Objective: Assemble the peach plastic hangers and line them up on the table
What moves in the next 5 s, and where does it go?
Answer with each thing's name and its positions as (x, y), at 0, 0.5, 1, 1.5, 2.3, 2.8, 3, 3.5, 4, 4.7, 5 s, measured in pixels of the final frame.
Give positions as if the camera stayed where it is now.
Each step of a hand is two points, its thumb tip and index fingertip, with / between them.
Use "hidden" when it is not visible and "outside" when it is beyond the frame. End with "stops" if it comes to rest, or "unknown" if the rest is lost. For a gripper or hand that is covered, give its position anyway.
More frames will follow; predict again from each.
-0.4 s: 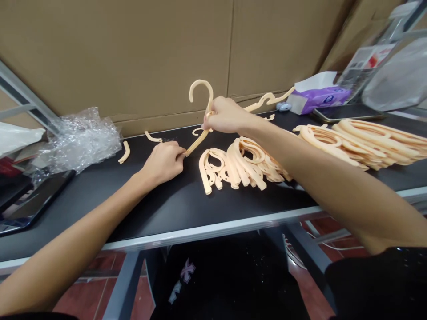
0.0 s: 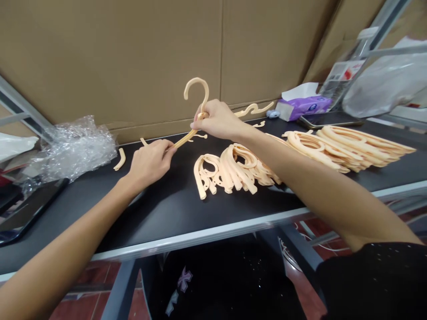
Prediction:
peach plastic folding hanger: (202, 113) (207, 110) (180, 98) (178, 100) (179, 104) (161, 91) (162, 96) (141, 139) (137, 155) (144, 168) (143, 163)
left hand: (172, 149)/(172, 151) (170, 151)/(167, 143) (154, 139)/(153, 139) (154, 140)/(153, 141) (154, 141)/(154, 142) (142, 135)/(142, 140) (141, 136)/(140, 140) (173, 142)/(170, 131) (181, 150)/(180, 151) (185, 159)/(183, 162) (187, 159)/(184, 161)
right hand: (194, 127)/(194, 127) (196, 120)/(196, 121) (202, 103)/(204, 106) (211, 93)/(215, 95) (206, 107)/(212, 110) (233, 93)/(234, 67) (226, 102)/(216, 100) (205, 127)/(197, 129) (199, 144)/(191, 150) (197, 150)/(194, 156) (199, 150)/(197, 157)

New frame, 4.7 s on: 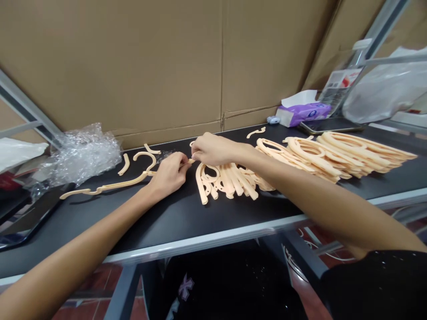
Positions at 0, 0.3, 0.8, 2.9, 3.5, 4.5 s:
peach plastic folding hanger: (148, 172) (147, 168) (150, 172) (146, 177) (179, 110) (204, 123)
left hand: (188, 164)/(186, 167) (189, 164)/(186, 166) (192, 166)/(187, 167) (186, 159)/(186, 156) (167, 149)/(160, 140) (174, 150)/(167, 162)

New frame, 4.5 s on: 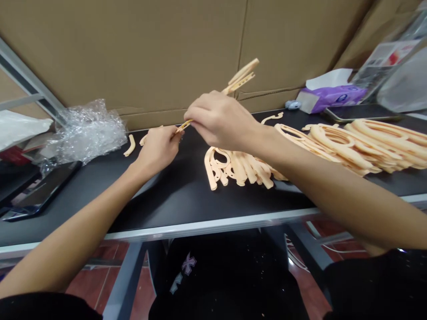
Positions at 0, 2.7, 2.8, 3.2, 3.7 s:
peach plastic folding hanger: (217, 100) (245, 112) (245, 112) (248, 108) (257, 98)
left hand: (181, 132)/(174, 144) (192, 147)/(181, 157) (192, 149)/(181, 159) (189, 148)/(181, 159) (188, 134)/(180, 149)

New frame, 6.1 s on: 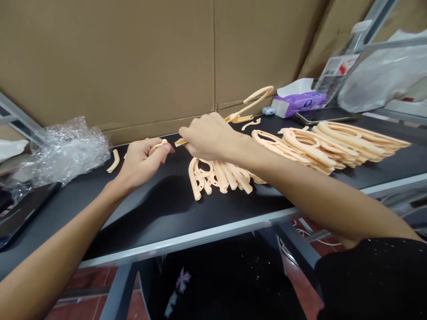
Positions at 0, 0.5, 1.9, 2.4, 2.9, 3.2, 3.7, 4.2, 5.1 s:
peach plastic folding hanger: (232, 117) (228, 125) (229, 127) (229, 125) (228, 126) (228, 127) (228, 125) (228, 124) (224, 129)
left hand: (168, 146)/(165, 160) (174, 151)/(166, 164) (170, 150)/(173, 149) (171, 152)/(175, 155) (170, 154)/(174, 155) (171, 156)/(175, 157) stops
right hand: (190, 139)/(188, 140) (182, 151)/(185, 150) (195, 142)/(190, 149) (193, 143)/(190, 149) (194, 145)/(192, 151) (194, 146)/(189, 151) (193, 146)/(188, 151) (192, 146)/(186, 149) (194, 148)/(188, 153)

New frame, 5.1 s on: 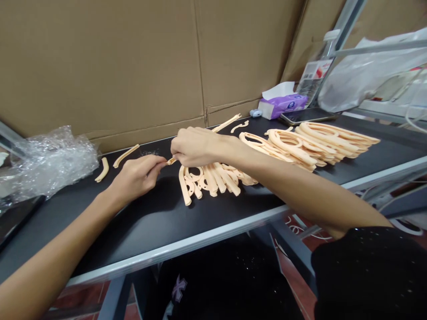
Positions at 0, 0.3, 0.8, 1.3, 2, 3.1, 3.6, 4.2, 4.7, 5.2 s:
peach plastic folding hanger: (212, 133) (213, 130) (214, 132) (211, 131) (166, 108) (124, 149) (133, 162) (133, 164) (128, 171) (135, 171)
left hand: (163, 164)/(167, 165) (160, 163)/(167, 163) (162, 164)/(165, 168) (165, 159)/(166, 160) (136, 145)/(135, 149) (151, 153)/(162, 147) (161, 161)/(169, 156) (164, 164)/(168, 162) (164, 167)/(161, 171) (170, 167)/(174, 163)
right hand: (183, 154)/(178, 158) (183, 153)/(175, 157) (180, 154)/(173, 156) (174, 153)/(171, 156) (185, 116)/(177, 110) (165, 152)/(164, 157) (224, 107)/(223, 109) (236, 129)/(238, 128) (242, 130)/(237, 132) (235, 128)/(234, 128)

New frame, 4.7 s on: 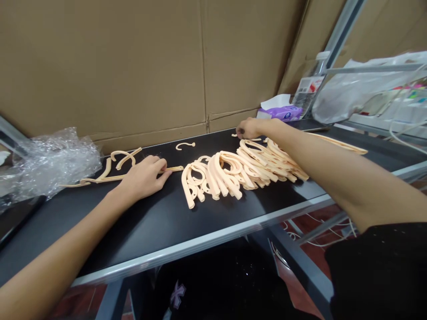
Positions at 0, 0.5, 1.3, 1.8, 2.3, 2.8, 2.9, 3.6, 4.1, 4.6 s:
peach plastic folding hanger: (131, 173) (139, 173) (131, 180) (127, 178) (121, 176) (117, 172) (117, 172) (116, 168) (106, 168) (110, 171)
small peach plastic clip hook: (238, 134) (232, 134) (195, 142) (182, 161) (180, 163) (183, 164) (183, 165) (182, 166) hidden hidden
left hand: (167, 170)/(163, 174) (173, 170)/(176, 166) (177, 168)/(170, 173) (176, 169)/(171, 169) (174, 168)/(170, 169) (172, 170)/(163, 176) (172, 171)/(160, 178) (171, 171)/(160, 178) (160, 160)/(151, 167) (166, 161)/(160, 166)
right hand: (242, 137)/(237, 138) (235, 135)/(234, 135) (192, 141)/(192, 145) (184, 155)/(188, 157) (184, 157)/(188, 162) (181, 160)/(188, 165) (181, 160)/(188, 166) (181, 160)/(187, 165) (186, 141)/(189, 145) (175, 150)/(185, 160)

